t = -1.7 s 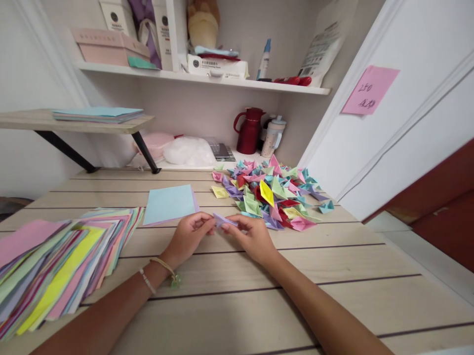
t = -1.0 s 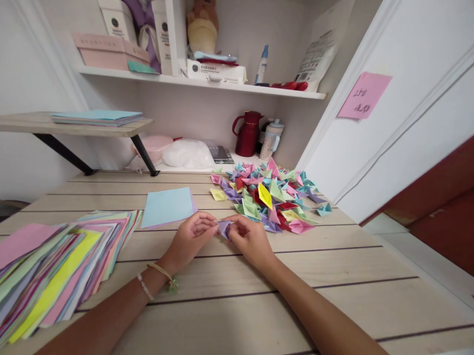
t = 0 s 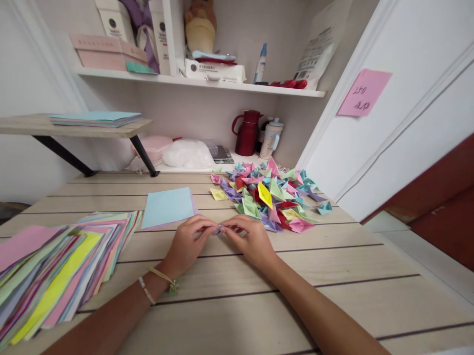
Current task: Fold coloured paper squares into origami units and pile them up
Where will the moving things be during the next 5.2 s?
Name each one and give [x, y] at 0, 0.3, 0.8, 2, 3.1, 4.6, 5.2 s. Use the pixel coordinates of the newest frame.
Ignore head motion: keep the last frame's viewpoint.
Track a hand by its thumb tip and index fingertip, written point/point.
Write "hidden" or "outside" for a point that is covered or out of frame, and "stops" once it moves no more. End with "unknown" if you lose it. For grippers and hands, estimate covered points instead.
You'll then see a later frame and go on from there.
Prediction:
purple origami paper: [219, 230] [220, 232] [216, 239] [210, 221] hidden hidden hidden
light blue paper square: [168, 206] [168, 206] [168, 206] [168, 206] [181, 201] [212, 207] [219, 203]
left hand: [215, 228]/[220, 232] [217, 229]/[218, 234] [216, 227]/[216, 230] [214, 225]/[211, 222] [193, 215]/[195, 211] [206, 221]/[207, 214] [210, 218]/[202, 202]
right hand: [225, 231]/[220, 228] [225, 234]/[224, 235] [225, 243]/[221, 245] [222, 233]/[221, 226] [241, 219]/[242, 192] [229, 228]/[226, 209] [232, 220]/[232, 218]

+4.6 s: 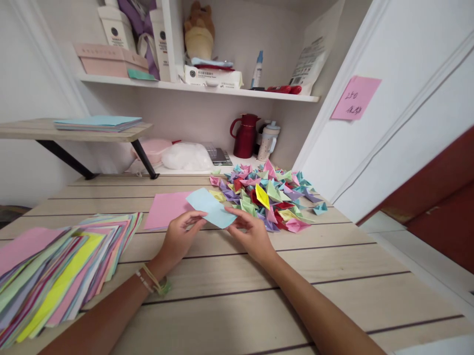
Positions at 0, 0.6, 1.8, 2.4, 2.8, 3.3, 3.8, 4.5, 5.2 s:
light blue paper square: [211, 208] [217, 204] [217, 213] [223, 221] [222, 223] [225, 224] [223, 237] [219, 225] [220, 224]
left hand: [205, 222]/[206, 215] [209, 219]/[201, 204] [212, 224]/[207, 212] [213, 225]/[214, 224] [212, 225]/[213, 223] [213, 227]/[214, 226] [214, 225]/[214, 215] [207, 219]/[209, 220] [215, 231]/[212, 219]
right hand: [227, 228]/[224, 210] [230, 221]/[230, 218] [232, 218]/[228, 209] [230, 221]/[233, 230] [232, 219]/[233, 226] [230, 220]/[227, 219] [233, 228]/[218, 223] [227, 230]/[225, 225] [233, 219]/[229, 209]

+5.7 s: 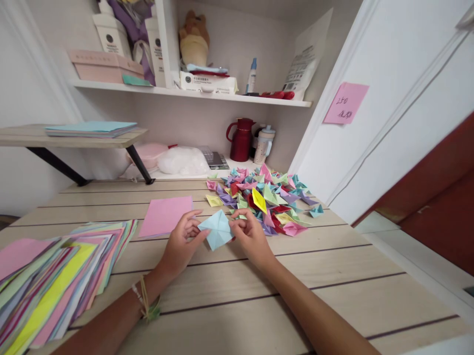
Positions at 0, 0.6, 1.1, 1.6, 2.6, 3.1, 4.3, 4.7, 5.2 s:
left hand: [207, 232]/[203, 213] [209, 234]/[205, 232] [209, 231]/[208, 228] [214, 240]/[217, 234] [207, 230]/[211, 226] [210, 235]/[213, 226] [207, 232]/[211, 229] [207, 236]/[210, 241] [212, 241]/[213, 229]
right hand: [231, 225]/[229, 219] [227, 232]/[217, 228] [221, 234]/[213, 235] [226, 236]/[223, 235] [220, 243]/[218, 231] [221, 241]/[219, 227] [222, 234]/[218, 227] [221, 238]/[216, 234] [220, 241]/[216, 227]

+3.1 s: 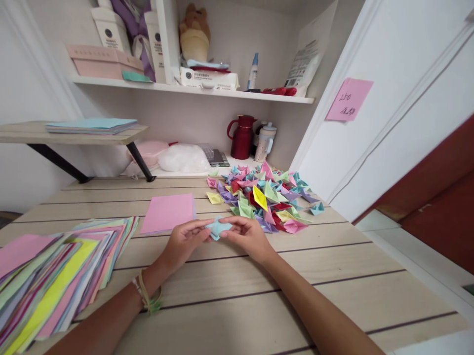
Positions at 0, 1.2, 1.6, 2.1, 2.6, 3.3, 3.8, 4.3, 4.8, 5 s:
light blue paper square: [217, 229] [216, 231] [217, 234] [216, 230] [213, 231] [210, 230] [215, 231] [221, 230] [217, 239] [214, 238]
left hand: [211, 231]/[214, 223] [207, 228]/[212, 225] [208, 233]/[211, 237] [213, 238]/[214, 226] [211, 233]/[211, 232] [210, 232]/[213, 234] [210, 232]/[211, 233] [213, 233]/[213, 227] [214, 237]/[217, 238] [213, 234]/[216, 238]
right hand: [222, 238]/[220, 224] [223, 231]/[219, 223] [222, 235]/[217, 231] [220, 237]/[217, 223] [222, 237]/[214, 224] [222, 234]/[215, 236] [222, 233]/[215, 236] [230, 230]/[225, 228] [222, 235]/[219, 226] [222, 236]/[217, 234]

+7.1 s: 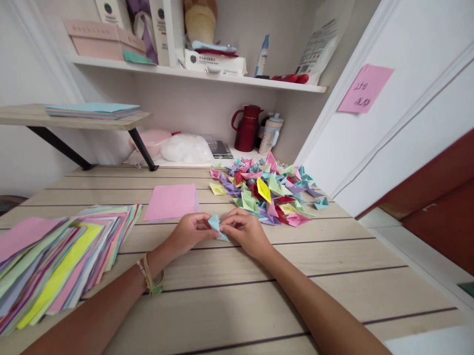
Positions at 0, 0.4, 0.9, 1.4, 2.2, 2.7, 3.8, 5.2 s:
light blue paper square: [217, 227] [211, 219] [212, 217] [249, 197] hidden hidden hidden hidden
light pink paper square: [171, 201] [171, 201] [171, 201] [171, 201] [205, 212] [231, 190] [211, 203] [203, 195]
left hand: [219, 238]/[219, 227] [215, 222]/[213, 221] [215, 220]/[211, 219] [197, 216]/[195, 198] [212, 234]/[217, 231] [201, 207]/[186, 194] [213, 222]/[209, 207] [202, 206]/[206, 211]
right hand: [220, 229]/[219, 229] [217, 230]/[219, 219] [220, 229]/[219, 219] [259, 197]/[256, 193] [223, 233]/[218, 210] [247, 201]/[251, 196] [220, 237]/[219, 209] [224, 218]/[226, 223]

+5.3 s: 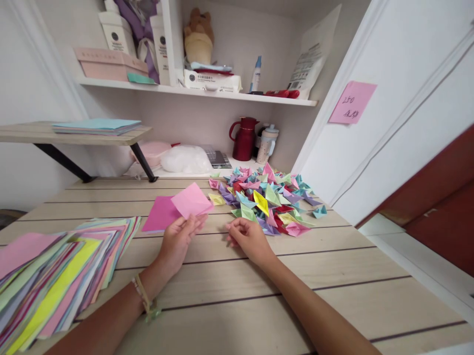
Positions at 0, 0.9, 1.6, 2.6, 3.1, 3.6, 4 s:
light pink paper square: [192, 201] [216, 219] [220, 223] [225, 228] [221, 239] [224, 236] [220, 234]
left hand: [197, 216]/[201, 215] [210, 227]/[203, 219] [210, 228]/[209, 229] [212, 229]/[212, 228] [214, 233]/[213, 222] [214, 234]/[213, 228] [210, 229]/[210, 227]
right hand: [227, 227]/[228, 229] [227, 228]/[225, 225] [229, 227]/[234, 235] [227, 231]/[223, 221] [233, 235]/[222, 224] [229, 228]/[233, 234] [228, 231]/[225, 225]

